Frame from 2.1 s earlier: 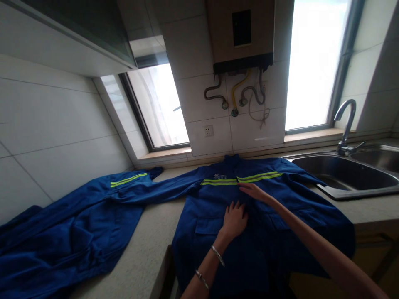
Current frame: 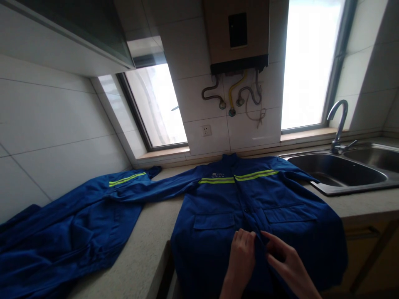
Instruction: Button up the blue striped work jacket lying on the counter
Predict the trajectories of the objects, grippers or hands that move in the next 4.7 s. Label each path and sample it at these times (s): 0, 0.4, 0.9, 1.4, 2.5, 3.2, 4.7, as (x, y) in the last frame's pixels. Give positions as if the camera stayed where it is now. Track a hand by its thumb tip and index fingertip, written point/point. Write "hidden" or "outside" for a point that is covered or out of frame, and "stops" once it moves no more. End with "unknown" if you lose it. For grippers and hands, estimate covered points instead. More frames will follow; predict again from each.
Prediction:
left hand: (249, 242)/(258, 239) (252, 241)/(257, 239) (250, 242)/(252, 240) (250, 236)/(246, 230) (246, 231)/(245, 225) (249, 226)/(244, 217) (240, 211)/(237, 207)
right hand: (266, 254)/(261, 234) (259, 254)/(255, 232) (256, 242)/(251, 231) (254, 236)/(250, 229) (256, 231)/(252, 228) (255, 221)/(252, 224) (263, 265)/(253, 242)

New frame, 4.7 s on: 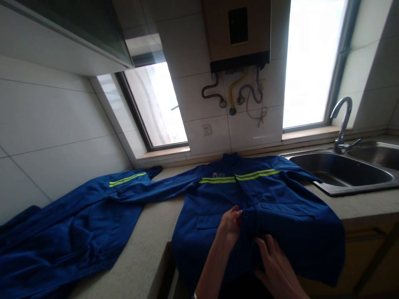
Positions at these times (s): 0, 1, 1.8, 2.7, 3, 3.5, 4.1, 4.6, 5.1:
left hand: (242, 213)/(238, 208) (250, 256)/(259, 241) (240, 239)/(239, 245) (255, 249)/(260, 244) (249, 253)/(257, 249) (240, 223)/(245, 223) (232, 190)/(232, 188) (237, 201)/(241, 201) (239, 202)/(243, 200)
right hand: (266, 269)/(255, 244) (285, 219)/(282, 204) (281, 253)/(272, 245) (261, 234)/(260, 234) (264, 237)/(256, 229) (260, 217)/(257, 215) (246, 181)/(247, 181) (249, 187)/(246, 184) (245, 194)/(244, 192)

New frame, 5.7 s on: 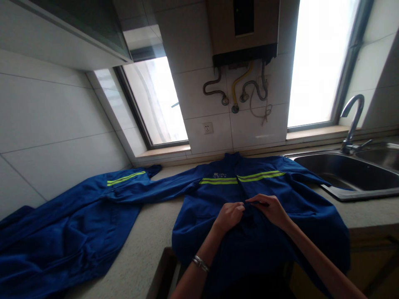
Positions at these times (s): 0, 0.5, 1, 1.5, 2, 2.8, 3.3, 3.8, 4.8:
left hand: (241, 210)/(245, 210) (244, 210)/(246, 210) (247, 213)/(247, 212) (248, 215)/(250, 205) (254, 217)/(253, 212) (254, 216)/(255, 211) (253, 215)/(256, 210) (252, 216)/(255, 212) (253, 209)/(253, 212)
right hand: (252, 204)/(247, 202) (253, 205)/(248, 203) (253, 207)/(248, 204) (257, 212)/(247, 207) (259, 215)/(259, 220) (259, 208)/(256, 210) (259, 209)/(258, 214) (259, 213)/(260, 218) (256, 215)/(254, 205)

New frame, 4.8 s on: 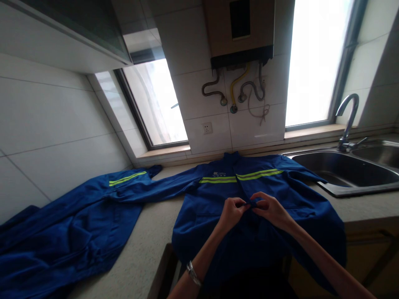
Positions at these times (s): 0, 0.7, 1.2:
left hand: (250, 205)/(250, 208) (252, 212)/(250, 210) (248, 213)/(251, 210)

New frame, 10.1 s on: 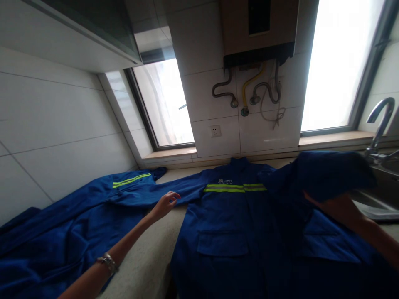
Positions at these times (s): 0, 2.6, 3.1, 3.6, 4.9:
blue work jacket with yellow stripes: hidden (261, 232) (258, 234) (254, 225) (254, 226)
left hand: (176, 201)/(180, 199) (188, 240)/(187, 239) (189, 225)/(178, 228) (232, 191)/(228, 182) (229, 179)/(223, 172)

